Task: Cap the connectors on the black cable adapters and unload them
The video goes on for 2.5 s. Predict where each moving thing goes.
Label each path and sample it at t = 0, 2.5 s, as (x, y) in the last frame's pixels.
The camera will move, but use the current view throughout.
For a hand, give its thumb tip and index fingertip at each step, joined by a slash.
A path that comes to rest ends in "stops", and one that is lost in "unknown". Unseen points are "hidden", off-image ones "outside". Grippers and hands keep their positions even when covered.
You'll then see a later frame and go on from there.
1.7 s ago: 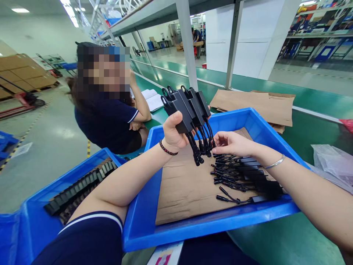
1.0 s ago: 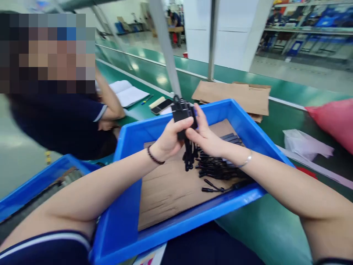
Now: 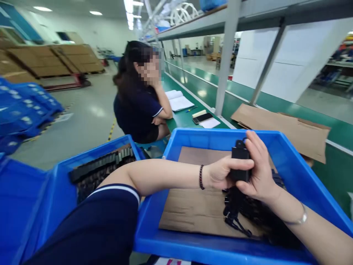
bunch of black cable adapters: (240, 166) outside

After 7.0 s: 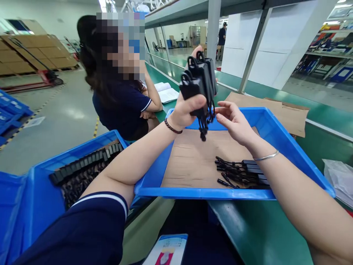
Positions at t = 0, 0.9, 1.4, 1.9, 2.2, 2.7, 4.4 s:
bunch of black cable adapters: hidden (200, 98) (206, 104) (199, 99) (195, 95) (193, 96) outside
right hand: (218, 114)/(219, 106) (213, 141)/(214, 132) (208, 128)/(212, 132) (213, 132)/(210, 135) (216, 124)/(212, 128) (220, 116)/(223, 128) outside

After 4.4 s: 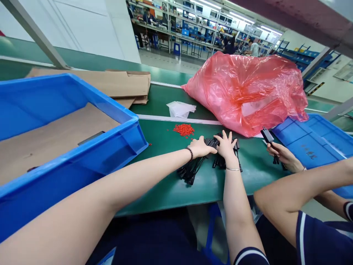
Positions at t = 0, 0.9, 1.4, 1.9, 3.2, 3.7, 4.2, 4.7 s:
bunch of black cable adapters: (200, 156) (207, 151) stops
bunch of black cable adapters: (91, 138) (91, 138) (91, 138) (91, 138) (105, 142) (82, 131) (71, 136) (72, 137)
left hand: (217, 151)/(203, 139) (218, 140)/(205, 131) unknown

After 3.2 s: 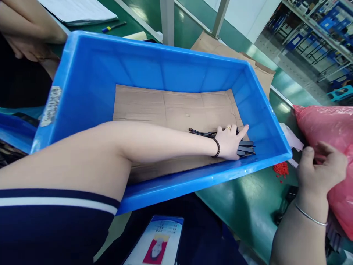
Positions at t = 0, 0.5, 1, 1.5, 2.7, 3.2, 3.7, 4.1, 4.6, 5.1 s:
bunch of black cable adapters: (234, 146) (221, 120) (213, 119) (216, 122) (220, 123) (218, 117) (218, 117) (221, 117) (222, 117) outside
left hand: (241, 158)/(249, 127) (228, 131)/(228, 100) (223, 131)/(226, 104) (223, 138)/(230, 102) (235, 132)/(235, 114) (219, 122)/(228, 104) (223, 128)/(228, 106) (228, 129)/(227, 103) (227, 128)/(226, 99) outside

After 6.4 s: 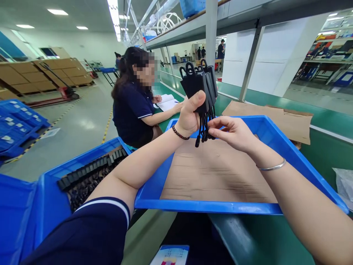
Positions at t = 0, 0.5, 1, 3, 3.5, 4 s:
left hand: (197, 84)/(213, 80) (188, 81)/(211, 82) (170, 73)/(202, 73) unknown
right hand: (209, 132)/(209, 129) (208, 137)/(208, 150) (219, 118)/(219, 122) outside outside outside

